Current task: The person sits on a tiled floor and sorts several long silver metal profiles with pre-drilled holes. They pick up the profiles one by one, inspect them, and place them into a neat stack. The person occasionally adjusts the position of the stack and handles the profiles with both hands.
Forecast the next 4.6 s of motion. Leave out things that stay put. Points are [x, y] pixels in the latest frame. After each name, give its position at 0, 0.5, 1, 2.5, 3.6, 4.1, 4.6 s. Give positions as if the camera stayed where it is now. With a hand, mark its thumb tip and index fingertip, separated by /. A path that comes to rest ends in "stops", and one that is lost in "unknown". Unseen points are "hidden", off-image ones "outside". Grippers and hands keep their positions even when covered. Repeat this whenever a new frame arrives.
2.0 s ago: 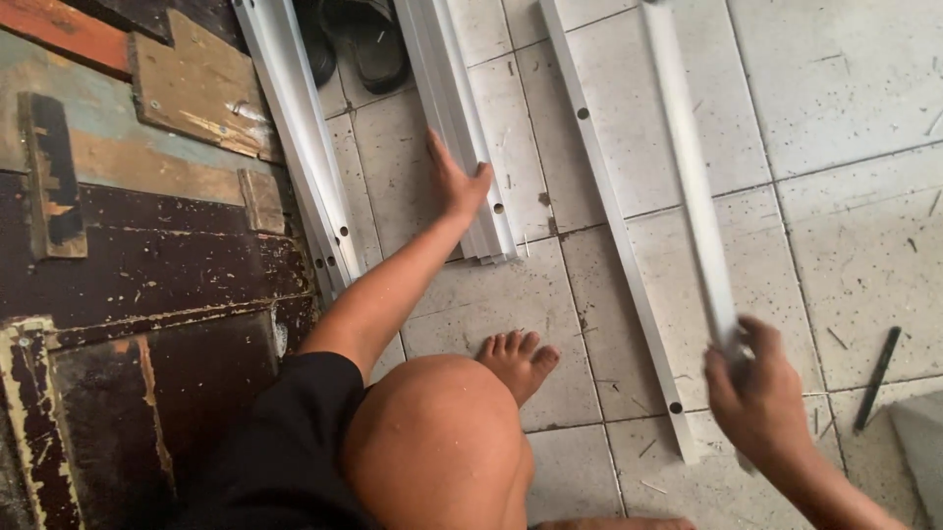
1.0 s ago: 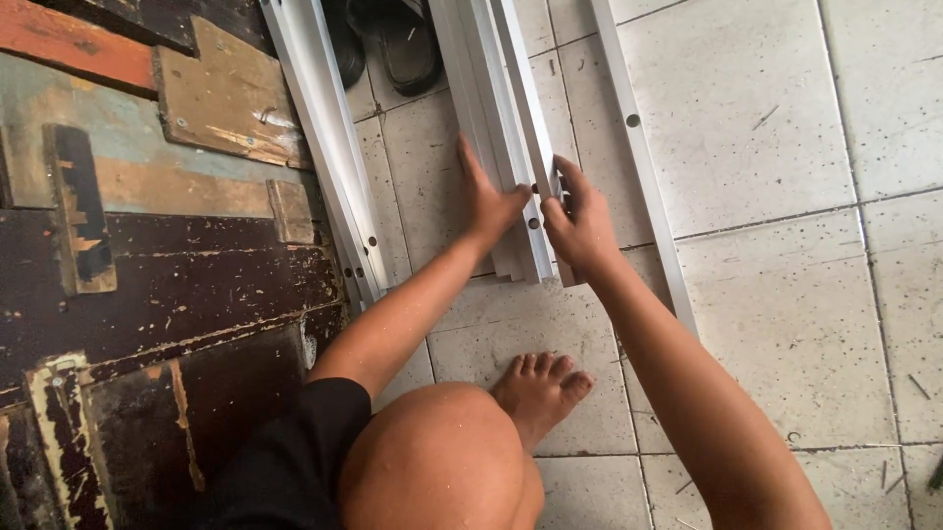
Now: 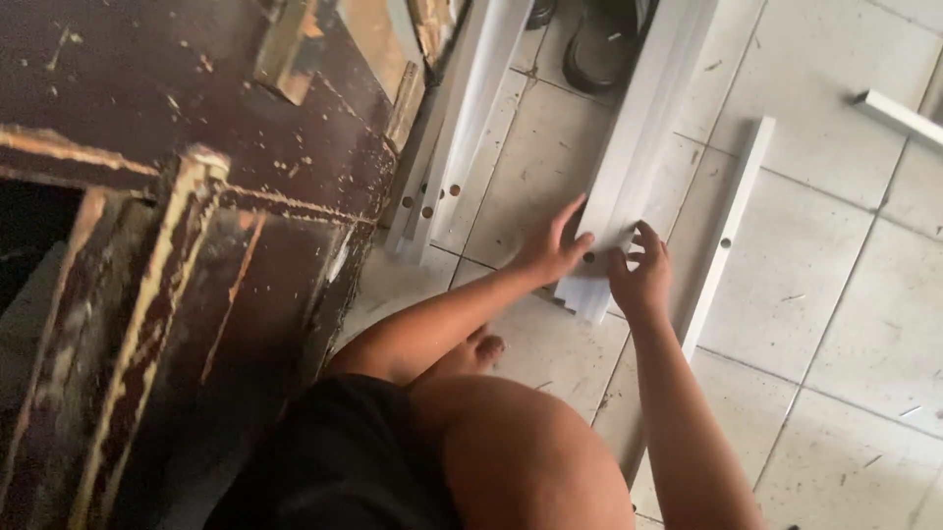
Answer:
bundle of silver metal profiles: [642, 125] [636, 122] [636, 130] outside [849, 388] [719, 259] [609, 161]
bundle of silver metal profiles: hidden hidden hidden [669, 189] [629, 167] [592, 148] [565, 168]
left hand: [595, 237]/[584, 195] [602, 232]/[592, 188] [563, 244]/[566, 205] [649, 253]/[613, 192] [590, 246]/[564, 187] [584, 216]/[546, 163] [455, 257]/[433, 223]
right hand: [617, 249]/[643, 221] [611, 240]/[650, 227] [574, 236]/[636, 228] outside outside [677, 359]/[711, 357] [556, 227]/[609, 221]

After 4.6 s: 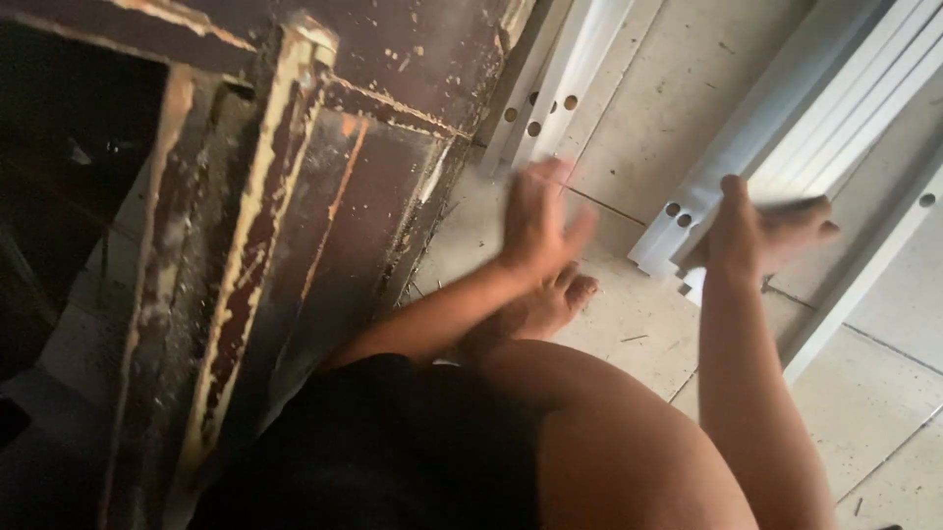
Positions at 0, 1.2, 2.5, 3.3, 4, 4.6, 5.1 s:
bundle of silver metal profiles: [840, 110] [829, 78] [908, 125] [887, 176] stops
left hand: [594, 205]/[583, 159] [548, 170]/[537, 129] outside [646, 272]/[656, 276] [784, 254]/[812, 273] [663, 336]/[753, 352] [681, 331]/[728, 355]
right hand: [726, 187]/[803, 193] [707, 176]/[781, 184] [718, 237]/[836, 240] [606, 512]/[602, 504] outside [618, 472]/[620, 469] [666, 428]/[665, 416]

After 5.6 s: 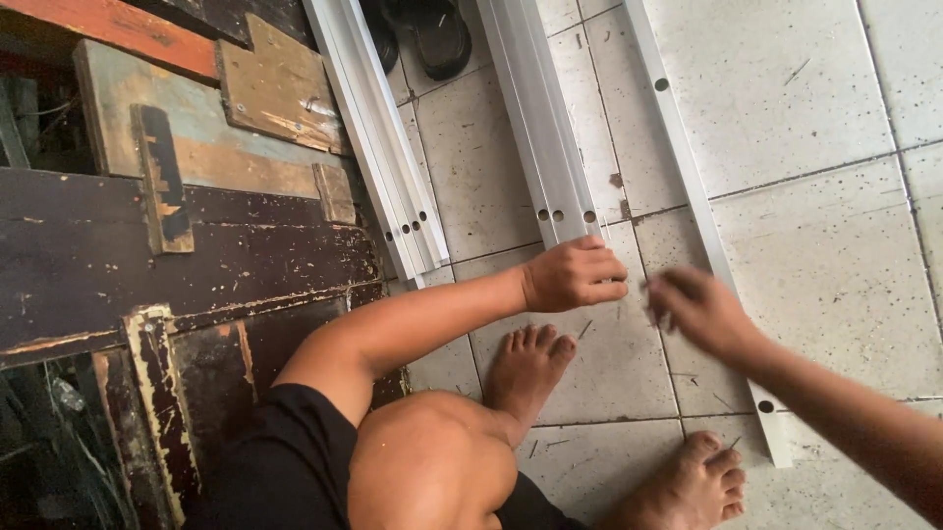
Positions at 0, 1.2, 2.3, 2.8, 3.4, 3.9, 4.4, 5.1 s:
long silver metal profile: hidden [548, 121] [449, 181] [378, 143] [426, 148] [519, 132] [606, 93] [546, 98]
left hand: [623, 273]/[616, 289] [577, 332]/[600, 337] [505, 233]/[487, 232] [414, 206]/[395, 213] [454, 204]/[447, 216] [546, 179]/[537, 192] [544, 148]/[495, 122] [532, 142]/[511, 133]
right hand: [644, 293]/[637, 296] [581, 233]/[556, 247] [519, 349]/[507, 330] [534, 375]/[524, 364] [547, 366]/[541, 355] [561, 322]/[567, 286] [623, 257]/[637, 215] [583, 256]/[598, 216]

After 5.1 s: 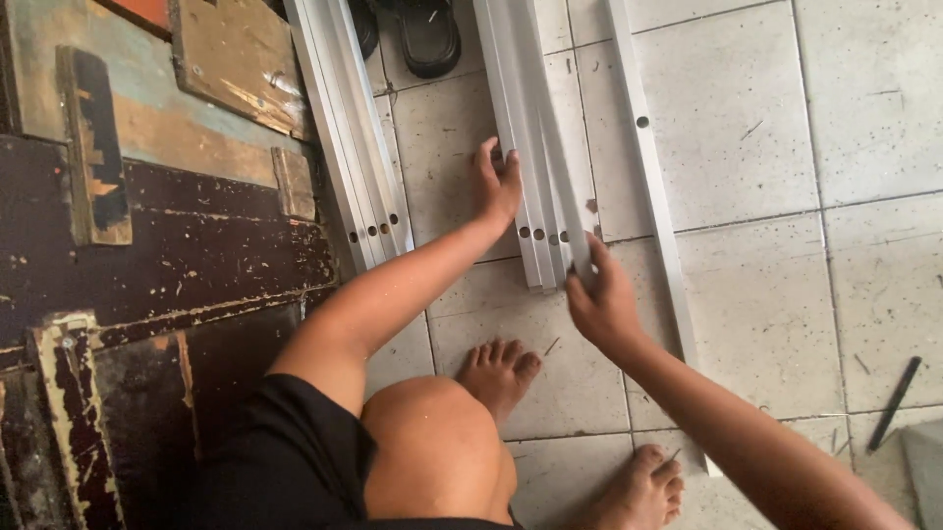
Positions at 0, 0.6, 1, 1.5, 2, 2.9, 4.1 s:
long silver metal profile: [545, 110] [574, 135] [584, 154] [587, 133] [586, 115] [567, 121] [550, 143]
left hand: [516, 151]/[494, 138] [551, 139]/[535, 95] [564, 147]/[575, 111] [553, 146]/[565, 121] [553, 157]/[564, 117] [547, 154]/[569, 110] [544, 155]/[564, 126]
right hand: [569, 278]/[586, 237] [571, 266]/[587, 221] [567, 255]/[586, 214] [599, 243]/[612, 223] [602, 237]/[592, 231] [579, 261]/[594, 238] [560, 243]/[576, 203]

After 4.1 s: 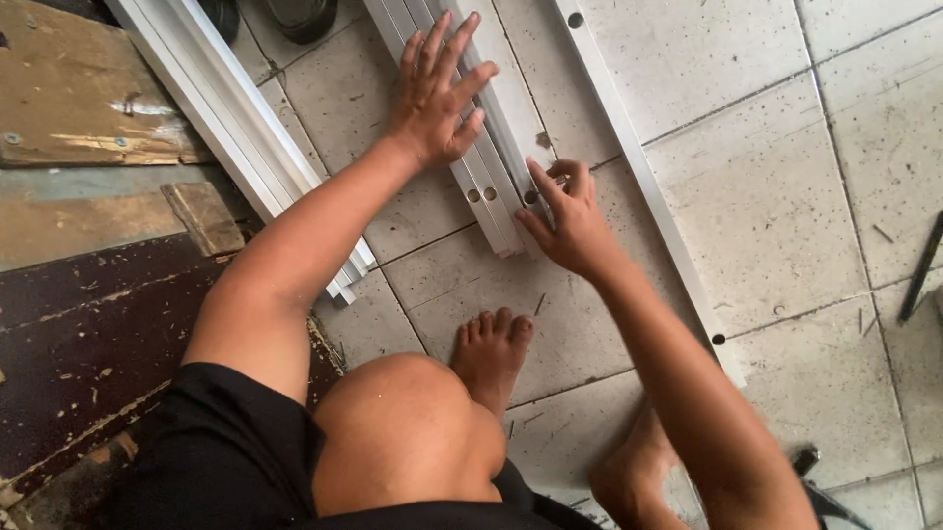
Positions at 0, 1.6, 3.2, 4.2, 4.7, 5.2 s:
long silver metal profile: [625, 132] [888, 25] [610, 116] [575, 113] [576, 124] [576, 124]
long silver metal profile: [482, 96] hidden hidden hidden [508, 159] [795, 180]
left hand: [482, 108]/[495, 65] outside [263, 75]/outside [540, 281]/[551, 256] [613, 321]/[629, 312] [681, 416]/[719, 419]
right hand: [525, 208]/[531, 158] outside [836, 276]/[854, 247] [666, 330]/[691, 289] [696, 280]/[698, 251] [715, 277]/[708, 232]

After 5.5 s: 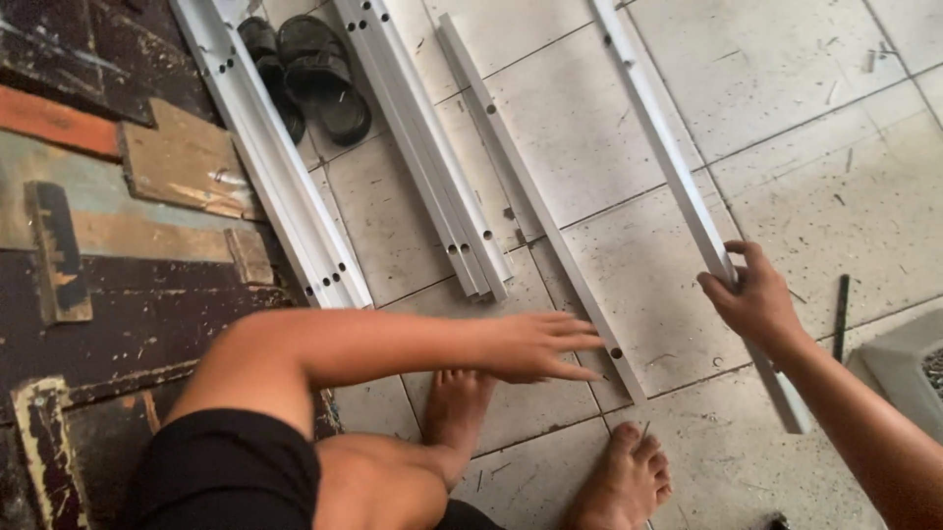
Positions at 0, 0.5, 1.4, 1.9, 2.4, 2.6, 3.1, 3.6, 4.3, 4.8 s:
long silver metal profile: [536, 199] [536, 199] [536, 199] [536, 199] [536, 199] [536, 199] [536, 199] [550, 210] [563, 226] [548, 207]
long silver metal profile: hidden hidden hidden hidden hidden hidden hidden [459, 189] [459, 189] [451, 171]
left hand: [552, 376]/[596, 381] [479, 393]/[492, 384] [445, 455]/[462, 425] [451, 474]/[467, 442] [452, 476]/[462, 442] [452, 479]/[462, 443] [449, 474]/[466, 449] [497, 423]/[499, 352] [486, 305]/[505, 276] [516, 310]/[516, 296]
right hand: [701, 279]/[722, 251] [715, 277]/[734, 253] [712, 268]/[726, 255] [712, 274]/[720, 257] [714, 279]/[719, 262] [711, 276]/[725, 260] [666, 290]/[685, 266] [626, 377]/[637, 357] stops

